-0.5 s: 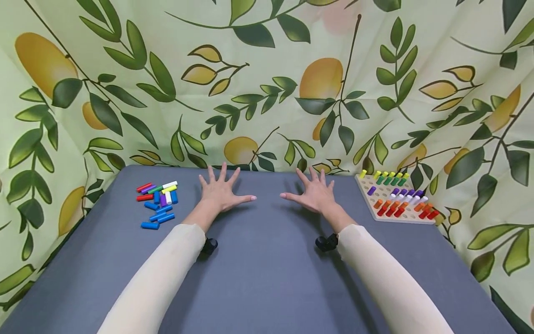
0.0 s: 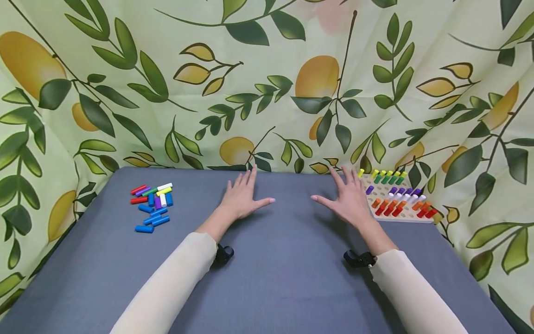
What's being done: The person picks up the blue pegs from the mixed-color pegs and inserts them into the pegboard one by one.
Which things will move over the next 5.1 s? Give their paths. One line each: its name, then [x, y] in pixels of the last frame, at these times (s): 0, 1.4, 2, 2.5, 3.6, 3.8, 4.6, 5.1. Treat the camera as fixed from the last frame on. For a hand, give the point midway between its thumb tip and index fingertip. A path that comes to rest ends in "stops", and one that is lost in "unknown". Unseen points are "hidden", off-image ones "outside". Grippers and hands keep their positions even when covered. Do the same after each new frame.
wooden pegboard with colored pegs: [398, 197] [398, 197] [398, 197] [392, 196] [388, 196] [386, 196] [367, 197] [362, 198]
left hand: [267, 184] [349, 198] [360, 210] [372, 215] [370, 210] [367, 209] [348, 212] [343, 212]
right hand: [325, 183] [443, 204] [437, 212] [429, 213] [416, 223] [413, 222] [399, 220] [396, 220]

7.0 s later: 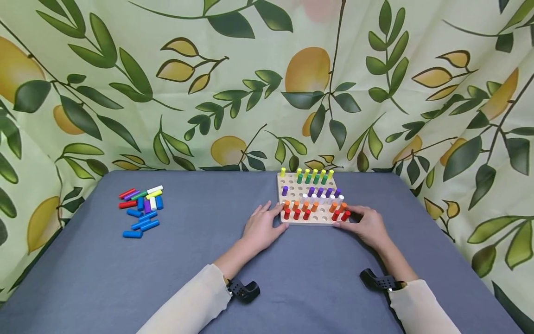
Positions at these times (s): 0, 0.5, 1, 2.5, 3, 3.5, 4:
wooden pegboard with colored pegs: [310, 198] [289, 196] [266, 194] [247, 196] stops
blue peg: [159, 202] [159, 202] [159, 202] [159, 202] [160, 200] [164, 202] [173, 198]
right hand: [346, 216] [321, 213] [297, 211] [277, 212] stops

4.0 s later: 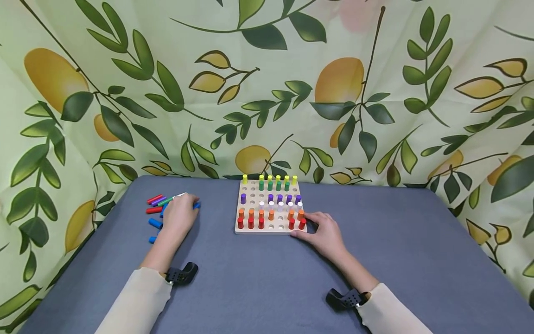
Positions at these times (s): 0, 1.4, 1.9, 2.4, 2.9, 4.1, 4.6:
blue peg: [197, 205] [238, 184] [241, 190] stops
left hand: [197, 204] [239, 179] [241, 184] [243, 186] [241, 185] [240, 190] [203, 204]

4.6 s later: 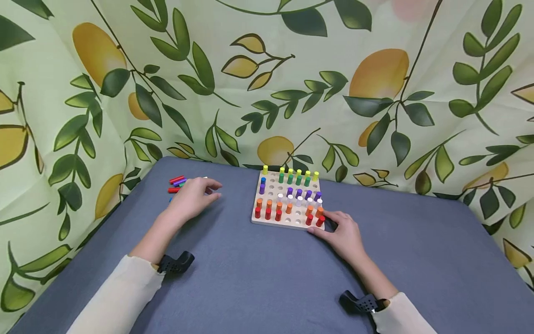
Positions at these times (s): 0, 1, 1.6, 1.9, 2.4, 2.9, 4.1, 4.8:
blue peg: hidden hidden [199, 203] [199, 204] [201, 200] [204, 189] [270, 163] [274, 169]
left hand: [223, 190] [199, 199] [201, 204] [201, 205] [203, 201] [206, 192] [273, 162] [277, 165]

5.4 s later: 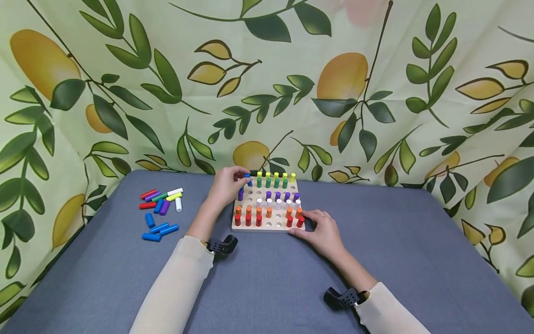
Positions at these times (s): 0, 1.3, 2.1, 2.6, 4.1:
left hand: [251, 176] [253, 184] [254, 187] [251, 186] [168, 221]

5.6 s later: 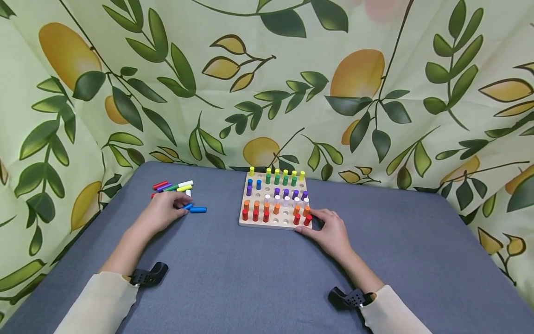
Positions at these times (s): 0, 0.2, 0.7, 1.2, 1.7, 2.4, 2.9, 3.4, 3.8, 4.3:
blue peg: [189, 206] [188, 205] [189, 200] [207, 186] [239, 173] [274, 168] [274, 168] [272, 176] [270, 179] [267, 183]
left hand: [190, 207] [189, 206] [191, 198] [211, 187] [244, 173] [279, 166] [279, 167] [276, 174] [275, 178] [273, 180]

